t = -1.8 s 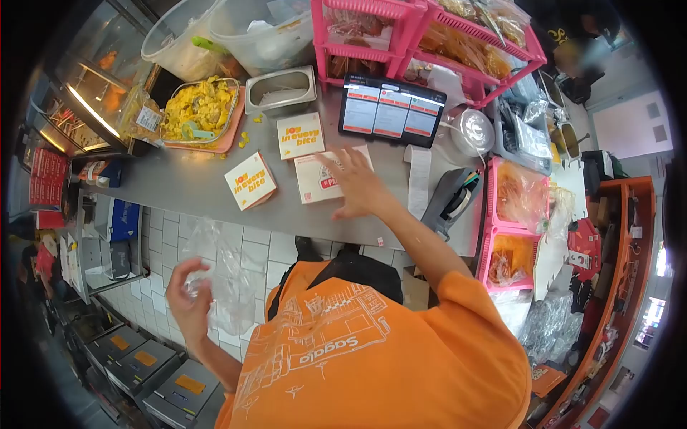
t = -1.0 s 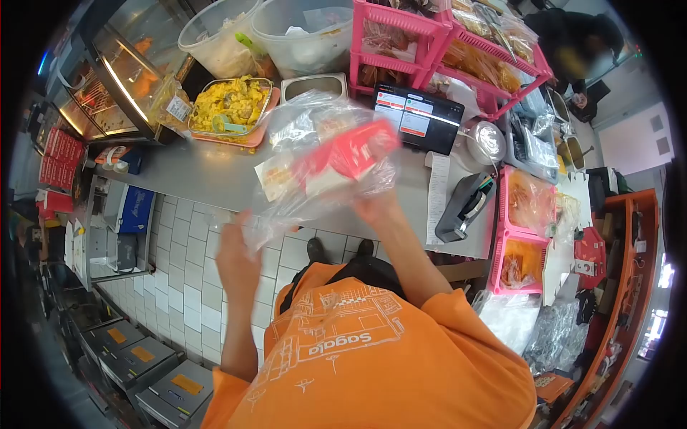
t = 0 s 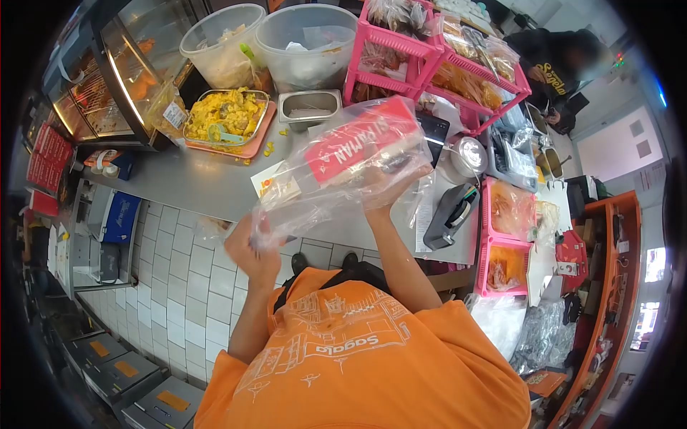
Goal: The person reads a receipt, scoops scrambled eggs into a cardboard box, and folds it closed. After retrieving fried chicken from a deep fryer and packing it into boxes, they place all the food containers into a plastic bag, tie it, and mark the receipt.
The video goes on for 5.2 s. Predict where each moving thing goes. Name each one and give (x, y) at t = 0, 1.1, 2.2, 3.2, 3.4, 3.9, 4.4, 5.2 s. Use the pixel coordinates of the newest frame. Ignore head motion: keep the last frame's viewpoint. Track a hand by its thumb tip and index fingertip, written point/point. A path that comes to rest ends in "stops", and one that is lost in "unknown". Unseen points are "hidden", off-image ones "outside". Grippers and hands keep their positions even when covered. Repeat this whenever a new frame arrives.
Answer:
clear plastic bag: (335, 174) (344, 178) (349, 193) (337, 221) (335, 217) (333, 215) (350, 199) (341, 208)
red and white chicken box: (360, 147) (375, 161) (357, 187) (341, 202) stops
small 'joy in every bite' box: (329, 140) (329, 140) (329, 140) (329, 140) (321, 142) (323, 145) (336, 199) (327, 195)
small steel pan: (310, 107) (310, 107) (310, 107) (310, 107) (310, 107) (303, 119) (291, 110) (291, 110)
left hand: (281, 229)/(274, 228) (268, 203)/(263, 198) (308, 239)/(309, 228) (296, 222)/(287, 226) (291, 218)/(286, 218) (297, 222)/(288, 202) (307, 180)/(297, 167) (293, 218)/(298, 214)
right hand: (378, 151)/(404, 145) (348, 172)/(421, 140) (363, 178)/(395, 167) (337, 193)/(338, 160) (334, 163)/(321, 126) (335, 160)/(322, 121) (335, 208)/(338, 191) (328, 210)/(324, 183)

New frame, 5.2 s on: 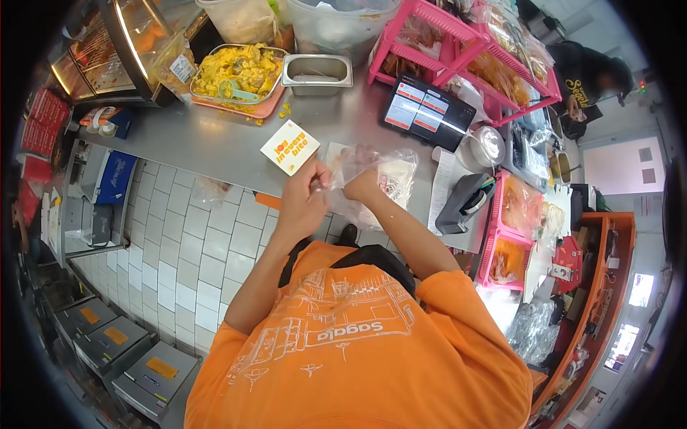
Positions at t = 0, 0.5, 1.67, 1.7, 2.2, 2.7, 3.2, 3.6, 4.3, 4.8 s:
clear plastic bag: (370, 184) (370, 185) (377, 172) (376, 174) (369, 181) (361, 183) (355, 187) (340, 179) (349, 178) (357, 179)
red and white chicken box: (391, 184) (391, 184) (391, 184) (391, 184) (391, 184) (391, 184) (366, 188) (353, 187) (348, 178) (331, 187)
small 'joy in every bite' box: (346, 166) (343, 181) (339, 177) (340, 179) (365, 177) (419, 168) (421, 172) (421, 172) (421, 172) (456, 156)
left hand: (315, 190)/(322, 187) (317, 172)/(321, 166) (325, 171)/(334, 146) (322, 174)/(331, 149) (314, 172)/(327, 146) (316, 172)/(318, 158) (310, 183)/(320, 173) (312, 172)/(318, 164) (310, 158)/(302, 165) (305, 167)/(291, 171)
right hand: (344, 181)/(343, 153) (350, 184)/(345, 167) (344, 188)/(363, 154) (345, 187)/(368, 156) (358, 200)/(364, 162) (408, 165)/(437, 144) (346, 184)/(377, 153) (331, 209)/(313, 187) (385, 192)/(377, 159) (441, 164)/(460, 130)

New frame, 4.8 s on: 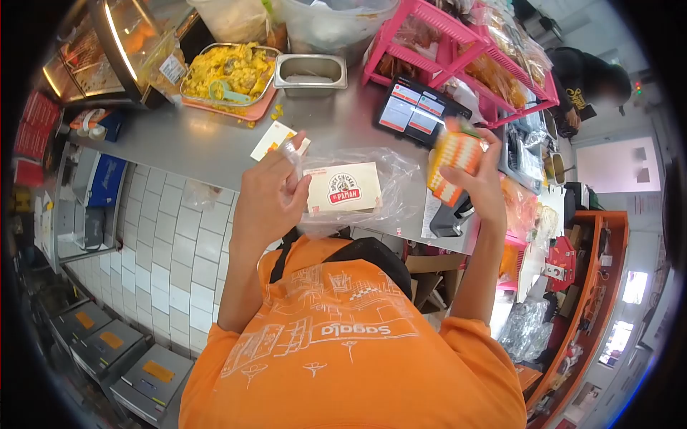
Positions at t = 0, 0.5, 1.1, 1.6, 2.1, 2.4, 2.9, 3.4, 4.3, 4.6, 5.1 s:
clear plastic bag: (354, 191) (336, 200) (304, 192) (345, 186) (398, 167) (406, 164) (408, 154) (403, 159) (408, 157) (392, 158) (381, 183)
small 'joy in every bite' box: (454, 164) (361, 183) (364, 181) (366, 180) (406, 176) (406, 183) stops
small 'joy in every bite' box: (278, 144) (278, 144) (345, 179) (330, 188) (352, 176) (365, 173) (365, 173) (365, 173) (365, 173) (365, 173) (369, 176)
left hand: (300, 177)/(286, 183) (292, 219)/(283, 216) (263, 185)/(253, 187) (281, 188)/(277, 178) (318, 167)/(335, 151) (326, 179)/(333, 150) (366, 169)/(362, 166) (352, 184)/(355, 177) (347, 164)/(356, 152) (319, 156)/(328, 132) (364, 199)/(365, 158)
right hand: (439, 172)/(458, 136) (368, 191)/(351, 163) (324, 189)/(326, 143) (371, 212)/(358, 152) (480, 177)/(484, 169) (532, 157)/(528, 156) (476, 109)/(481, 105) (498, 122)/(495, 120) (349, 188)/(340, 181) (372, 202)/(383, 191) (380, 205)/(385, 156)

